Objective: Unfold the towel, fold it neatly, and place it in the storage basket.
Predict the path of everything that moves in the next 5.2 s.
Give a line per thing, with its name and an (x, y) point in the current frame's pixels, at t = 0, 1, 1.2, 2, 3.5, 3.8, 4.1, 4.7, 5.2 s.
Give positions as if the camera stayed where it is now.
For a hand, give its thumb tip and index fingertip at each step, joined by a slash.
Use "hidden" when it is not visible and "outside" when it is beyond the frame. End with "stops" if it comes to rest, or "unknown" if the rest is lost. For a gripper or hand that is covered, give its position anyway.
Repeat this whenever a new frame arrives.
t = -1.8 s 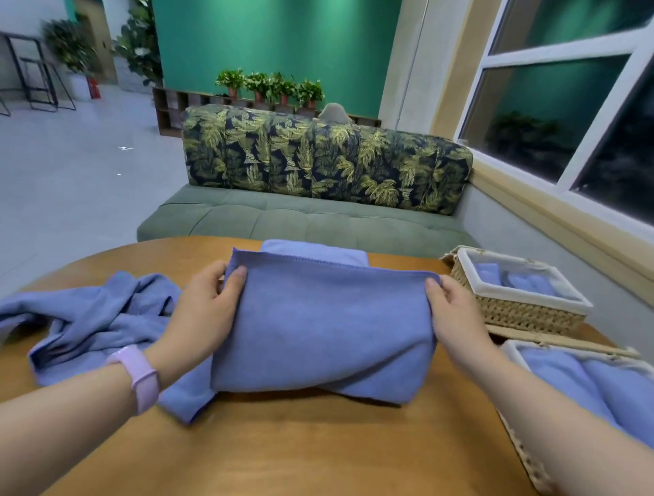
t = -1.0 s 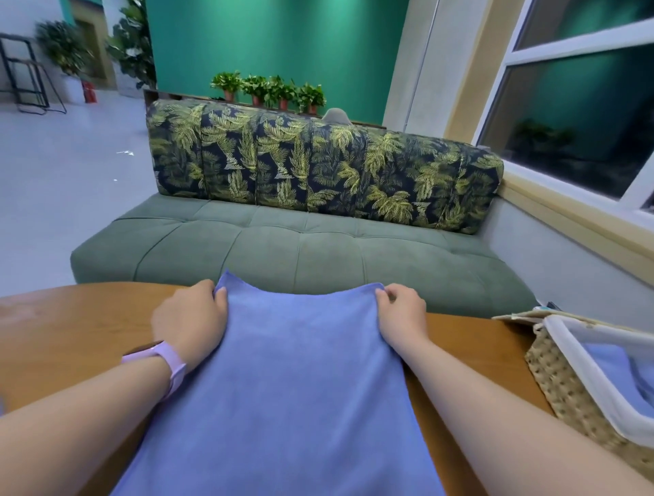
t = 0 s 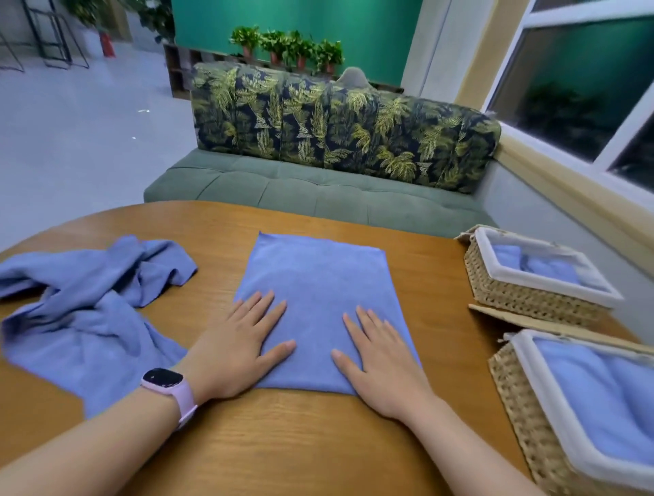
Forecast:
blue towel: (319, 310) (327, 322) (327, 306) (327, 284) (333, 327) (324, 357) (324, 350) (321, 350) (316, 352)
left hand: (292, 343)/(284, 299) (238, 357)/(240, 363) (252, 287)/(239, 308) (283, 229)/(268, 220) (313, 327)/(294, 308) (334, 314)/(310, 310) (349, 338)/(338, 311) (289, 366)/(254, 365) (304, 448)/(307, 395)
right hand: (336, 350)/(347, 309) (416, 387)/(408, 390) (411, 316)/(419, 330) (380, 247)/(384, 238) (347, 330)/(363, 303) (354, 357)/(372, 344) (330, 379)/(356, 366) (343, 431)/(347, 404) (393, 432)/(360, 394)

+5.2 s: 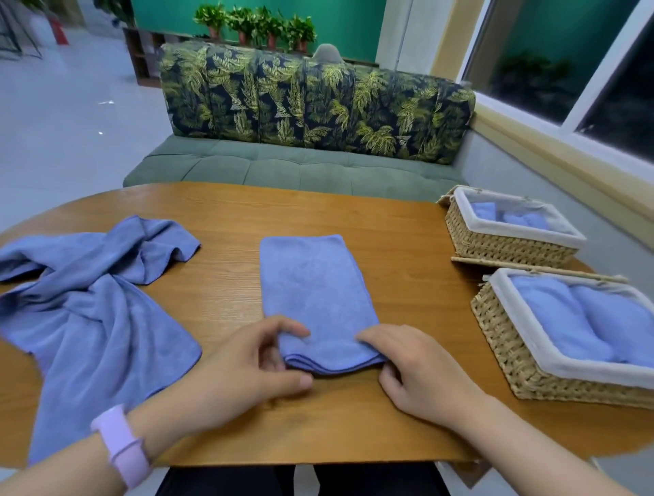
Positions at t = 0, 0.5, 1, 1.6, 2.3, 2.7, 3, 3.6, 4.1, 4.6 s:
blue towel: (315, 302) (315, 271) (306, 270) (300, 267) (301, 259) (306, 275) (303, 274) (307, 268) (311, 251) (307, 249)
left hand: (312, 379)/(310, 337) (279, 250)/(269, 274) (267, 234)/(248, 245) (304, 265)/(281, 234) (294, 269)/(295, 255) (290, 256)/(286, 238) (294, 261)/(256, 273) (295, 287)/(305, 265) (295, 248)/(285, 268) (282, 225)/(262, 260)
right hand: (389, 366)/(358, 336) (365, 266)/(356, 264) (336, 239)/(343, 238) (308, 261)/(309, 233) (311, 249)/(330, 241) (313, 290)/(344, 291) (299, 312)/(307, 271) (309, 318)/(306, 275) (330, 263)/(338, 268) (322, 225)/(346, 239)

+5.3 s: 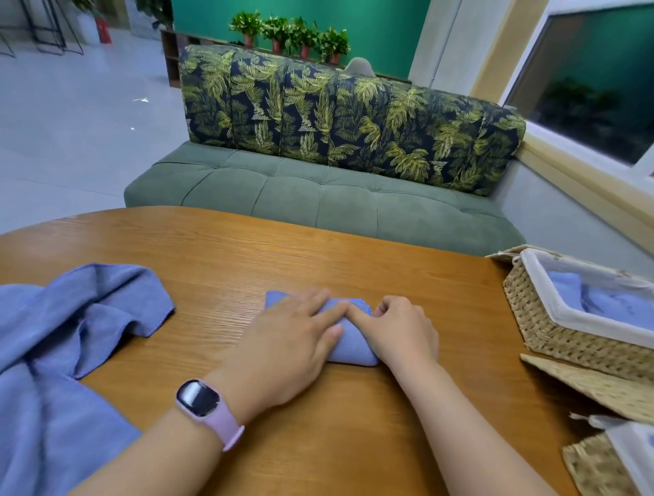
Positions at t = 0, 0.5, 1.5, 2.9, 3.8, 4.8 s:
blue towel: (325, 327) (318, 331) (330, 391) (562, 292) (572, 288) hidden
blue towel: (49, 363) (49, 363) (49, 363) hidden hidden (33, 412)
left hand: (346, 328)/(351, 293) (319, 333)/(328, 306) (328, 358)/(290, 382) outside/(592, 268) (607, 289)/(569, 254) outside
right hand: (347, 303)/(379, 324) (307, 314)/(303, 291) (322, 380)/(345, 390) (592, 276)/(579, 287) (603, 253)/(609, 244) outside/(79, 482)

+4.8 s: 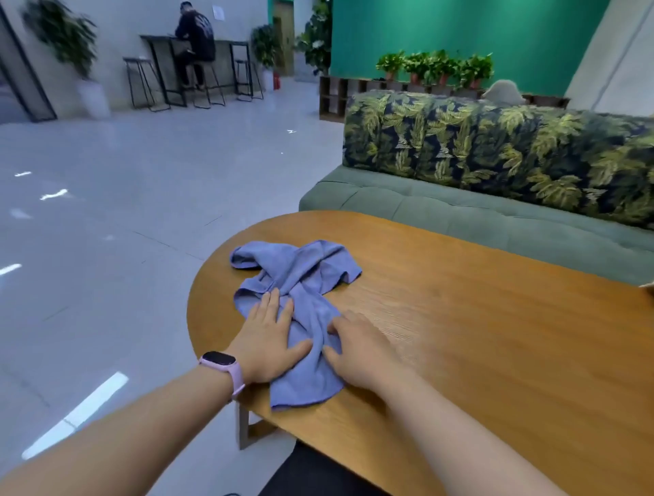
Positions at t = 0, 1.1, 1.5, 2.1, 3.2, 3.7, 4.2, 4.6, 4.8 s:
blue towel: (296, 307) (449, 393) (470, 369) (453, 323) (443, 346) (443, 339) (436, 334) (449, 322) (443, 314)
left hand: (310, 339)/(288, 294) (477, 296)/(479, 306) (450, 246)/(457, 255) (381, 241)/(386, 227) (430, 298)/(417, 293) (397, 277)/(404, 278) (395, 266)/(401, 262) (466, 288)/(438, 262) (454, 270)/(434, 247)
right hand: (322, 343)/(330, 337) (508, 297)/(494, 302) (615, 329)/(607, 314) (622, 233)/(615, 211) (525, 321)/(525, 330) (547, 301)/(552, 294) (477, 316)/(505, 295) (474, 294)/(493, 274) (475, 275)/(490, 258)

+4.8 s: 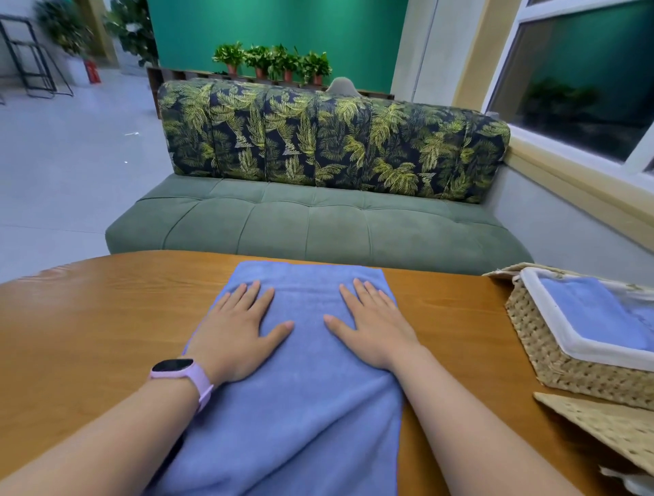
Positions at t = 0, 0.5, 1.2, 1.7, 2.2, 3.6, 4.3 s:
blue towel: (296, 389) (286, 409) outside outside outside outside outside
left hand: (293, 327)/(271, 287) (288, 289)/(273, 259) outside outside outside unknown
right hand: (328, 317)/(344, 283) (318, 299)/(331, 267) outside outside outside unknown

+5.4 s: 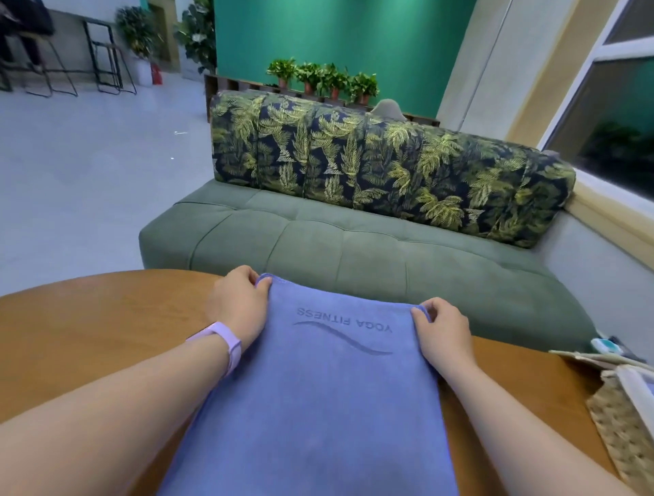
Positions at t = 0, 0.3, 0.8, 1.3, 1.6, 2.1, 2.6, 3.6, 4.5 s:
blue towel: (327, 399) (320, 416) outside outside outside outside outside (321, 464) outside
left hand: (264, 278)/(257, 290) (272, 286)/(258, 285) outside/(243, 428) outside outside outside outside (326, 431)/(329, 395) outside/(279, 402)
right hand: (419, 311)/(421, 322) (402, 319)/(408, 312) outside/(373, 451) outside outside outside outside (329, 436)/(320, 390) outside/(384, 428)

